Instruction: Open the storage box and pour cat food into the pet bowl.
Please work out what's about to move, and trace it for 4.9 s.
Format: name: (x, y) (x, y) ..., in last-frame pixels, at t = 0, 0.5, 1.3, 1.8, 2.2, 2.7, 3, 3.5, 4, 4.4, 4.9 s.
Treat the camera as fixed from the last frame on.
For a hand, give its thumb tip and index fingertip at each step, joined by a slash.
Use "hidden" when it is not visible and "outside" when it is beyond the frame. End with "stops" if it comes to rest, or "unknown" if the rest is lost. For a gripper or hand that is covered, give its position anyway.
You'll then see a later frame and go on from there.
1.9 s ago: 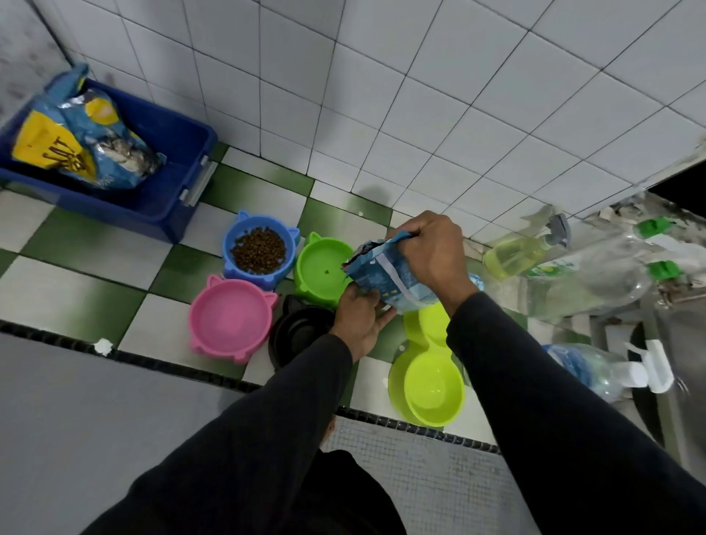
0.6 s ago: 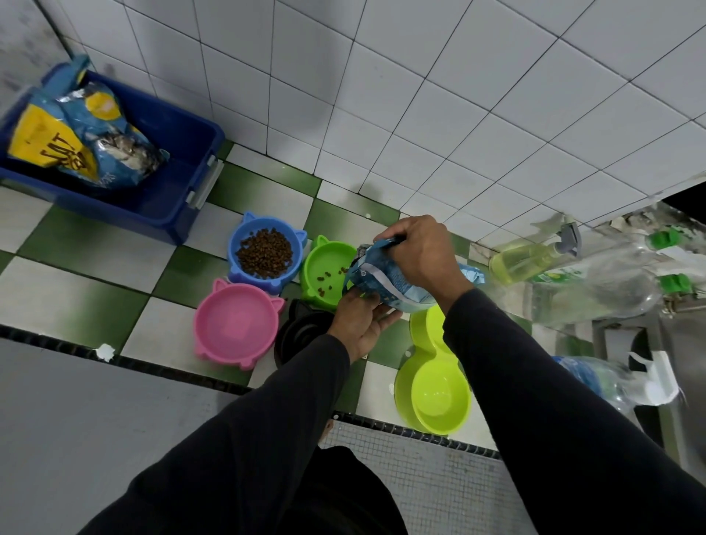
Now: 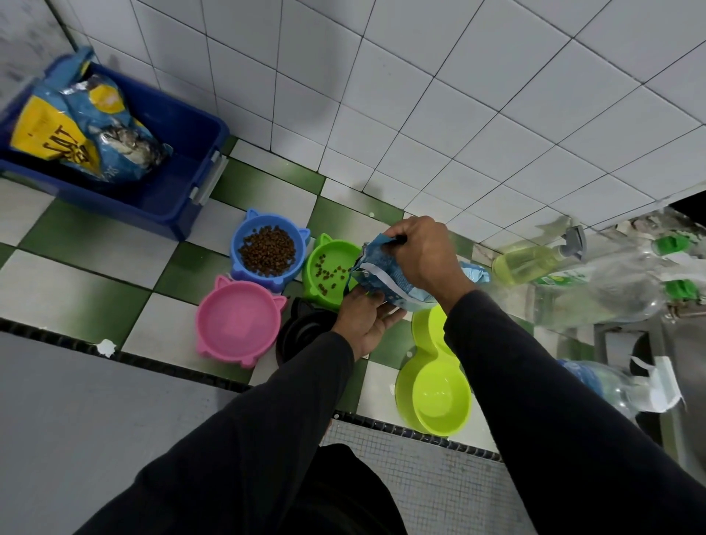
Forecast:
light blue cat food pouch: (393, 277) (393, 277) (394, 281) (394, 282) (395, 281) (403, 288) (407, 294) (413, 304) (411, 316) (415, 348) (408, 382)
left hand: (383, 299)/(384, 282) (386, 302)/(391, 286) (386, 302)/(393, 291) (382, 300)/(392, 294) (386, 297)/(397, 293) (385, 295)/(396, 289) (384, 294)/(396, 285) (387, 309)/(386, 280) (382, 322)/(386, 282) (391, 350)/(381, 313) (374, 391)/(384, 372)
right hand: (394, 245)/(384, 238) (392, 246)/(381, 242) (394, 247)/(388, 247) (391, 244)/(388, 243) (395, 248)/(390, 252) (411, 255)/(405, 251) (424, 263)/(420, 256) (444, 286)/(446, 284) (444, 308)/(445, 297) (452, 332)/(454, 322) (446, 362)/(452, 360)

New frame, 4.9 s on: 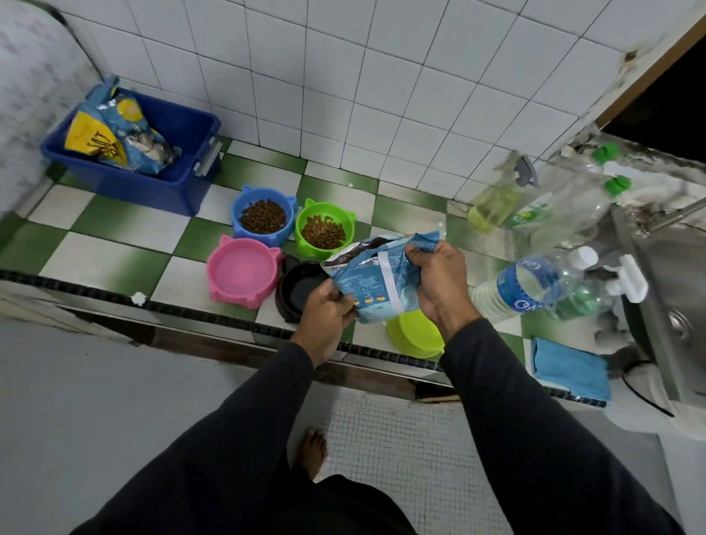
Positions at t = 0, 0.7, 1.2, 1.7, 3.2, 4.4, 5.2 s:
light blue cat food pouch: (377, 279) (363, 286) (353, 288) (349, 286) (342, 283) (347, 284) (369, 287)
left hand: (354, 299)/(360, 278) (355, 309)/(359, 288) (350, 309)/(356, 294) (350, 310)/(355, 296) (344, 304)/(351, 294) (348, 301)/(355, 290) (346, 299)/(351, 287)
right hand: (404, 252)/(405, 245) (377, 251)/(365, 249) (363, 249)/(356, 247) (352, 248)/(349, 251) (337, 244)/(337, 249) (346, 246)/(345, 250) (382, 253)/(379, 254)

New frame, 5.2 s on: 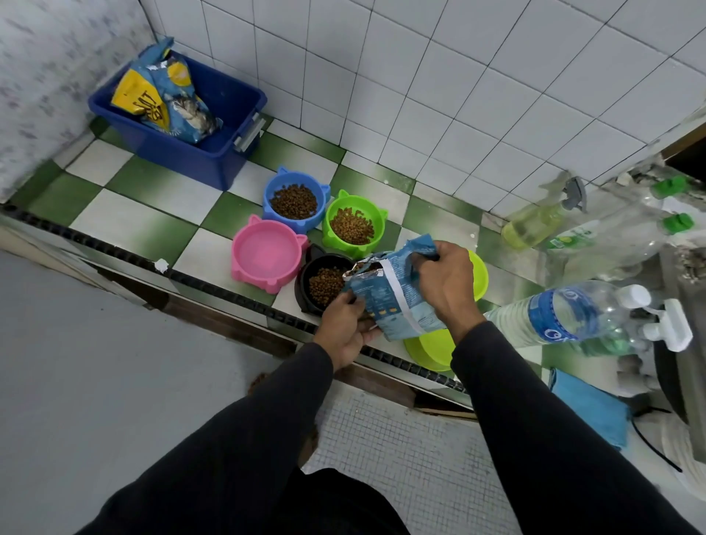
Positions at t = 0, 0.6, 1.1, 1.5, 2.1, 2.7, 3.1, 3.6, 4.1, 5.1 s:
light blue cat food pouch: (394, 291) (397, 288) (384, 264) (344, 244) (311, 228) (311, 229) (305, 230) (300, 234) (298, 237) (302, 244)
left hand: (368, 299)/(374, 288) (372, 307)/(381, 274) (353, 272)/(355, 245) (298, 235)/(306, 234) (284, 246)/(288, 227) (301, 252)/(301, 236) (297, 248)/(294, 229) (297, 253)/(302, 241) (297, 257)/(305, 247) (295, 263)/(307, 256)
right hand: (415, 258)/(410, 259) (425, 267)/(426, 262) (417, 243)/(420, 237) (376, 211)/(377, 205) (332, 195)/(324, 191) (320, 188)/(313, 191) (308, 188)/(304, 191) (292, 184)/(290, 186) (284, 188)/(286, 189) (288, 195)/(291, 193)

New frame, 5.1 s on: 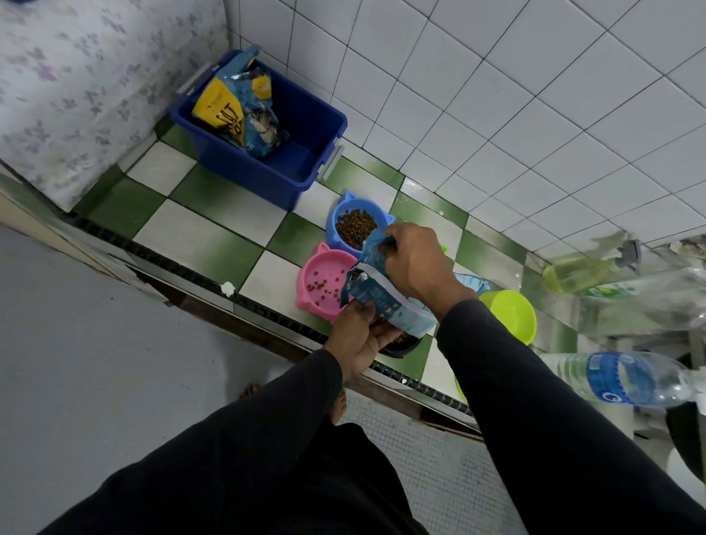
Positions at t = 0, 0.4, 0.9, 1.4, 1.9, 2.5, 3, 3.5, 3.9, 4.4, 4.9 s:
light blue cat food pouch: (387, 289) (384, 289) (385, 290) (387, 290) (388, 290) (389, 293) (391, 295) (410, 297) (426, 286) (461, 265) (476, 243)
left hand: (374, 305)/(381, 296) (374, 308)/(381, 297) (376, 305)/(384, 298) (374, 305)/(381, 295) (374, 304)/(383, 296) (374, 302)/(384, 297) (371, 298)/(383, 295) (379, 294)/(384, 282) (397, 276)/(402, 268) (437, 249)/(442, 235) (467, 226)/(474, 210)
right hand: (388, 244)/(385, 239) (383, 242)/(381, 240) (386, 239)/(382, 237) (387, 243)/(385, 240) (390, 244)/(388, 242) (395, 245)/(391, 246) (400, 246)/(396, 245) (432, 264)/(426, 265) (456, 263)/(458, 260) (492, 252)/(494, 247) (509, 243)/(498, 230)

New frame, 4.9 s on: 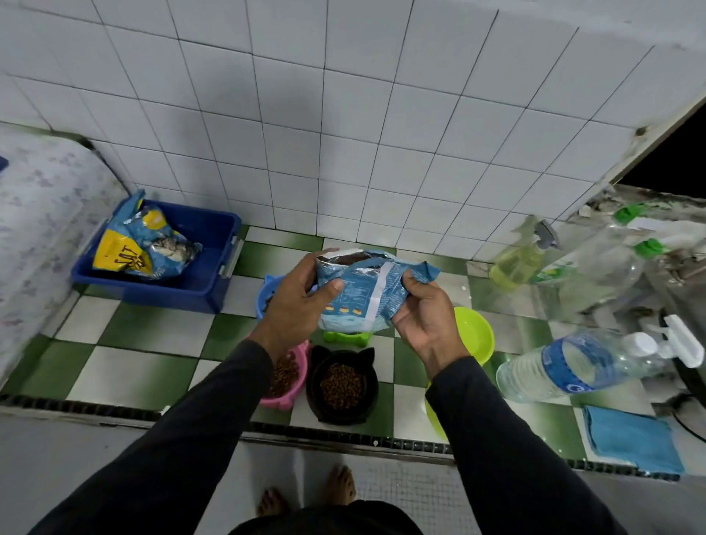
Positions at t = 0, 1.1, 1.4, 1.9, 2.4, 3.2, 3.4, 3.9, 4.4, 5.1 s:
light blue cat food pouch: (362, 291) (310, 272) (243, 254) (172, 226) (175, 243) (182, 244) (175, 238) (161, 242) stops
dark blue storage box lid: (3, 163) (3, 163) (3, 163) (3, 163) (3, 163) (3, 163) (3, 163) (3, 163) (3, 163) outside
left hand: (339, 283)/(342, 266) (260, 240)/(258, 252) (191, 217)/(188, 218) (161, 177)/(152, 174) (194, 200)/(193, 200) (172, 223)/(190, 208) (154, 225)/(170, 214) (61, 238)/(59, 221) outside outside
right hand: (396, 278)/(388, 268) (348, 249)/(352, 258) (277, 246)/(279, 245) (185, 251)/(188, 244) (163, 259)/(170, 255) (185, 260)/(209, 224) (164, 245)/(204, 217) (111, 238)/(144, 193) outside outside

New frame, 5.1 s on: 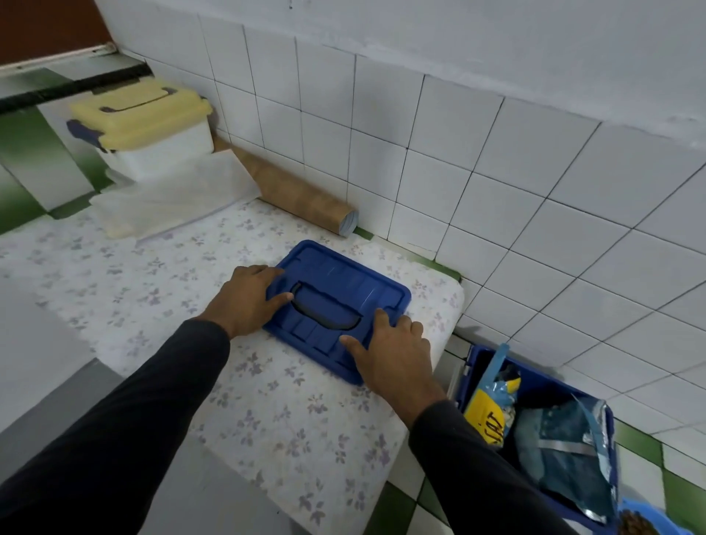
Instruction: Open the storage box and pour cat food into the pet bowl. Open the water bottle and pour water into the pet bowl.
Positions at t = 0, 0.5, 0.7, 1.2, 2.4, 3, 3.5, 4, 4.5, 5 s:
dark blue storage box lid: (329, 308) (376, 320) (429, 342) (535, 419) (518, 424) (520, 424) (521, 424) (524, 425) (517, 419) (517, 419)
left hand: (289, 294)/(278, 272) (340, 295)/(331, 266) (398, 314)/(389, 282) (484, 377)/(494, 348) (459, 392)/(465, 367) (467, 387)/(466, 363) (474, 392)/(474, 368) (498, 410)/(483, 377) (631, 500)/(620, 463) outside
right hand: (346, 333)/(383, 306) (410, 328)/(439, 306) (474, 354)/(501, 336) (625, 454)/(636, 435) (608, 478)/(625, 452) (612, 478)/(612, 448) (586, 470)/(595, 454) (594, 481)/(603, 447) outside outside

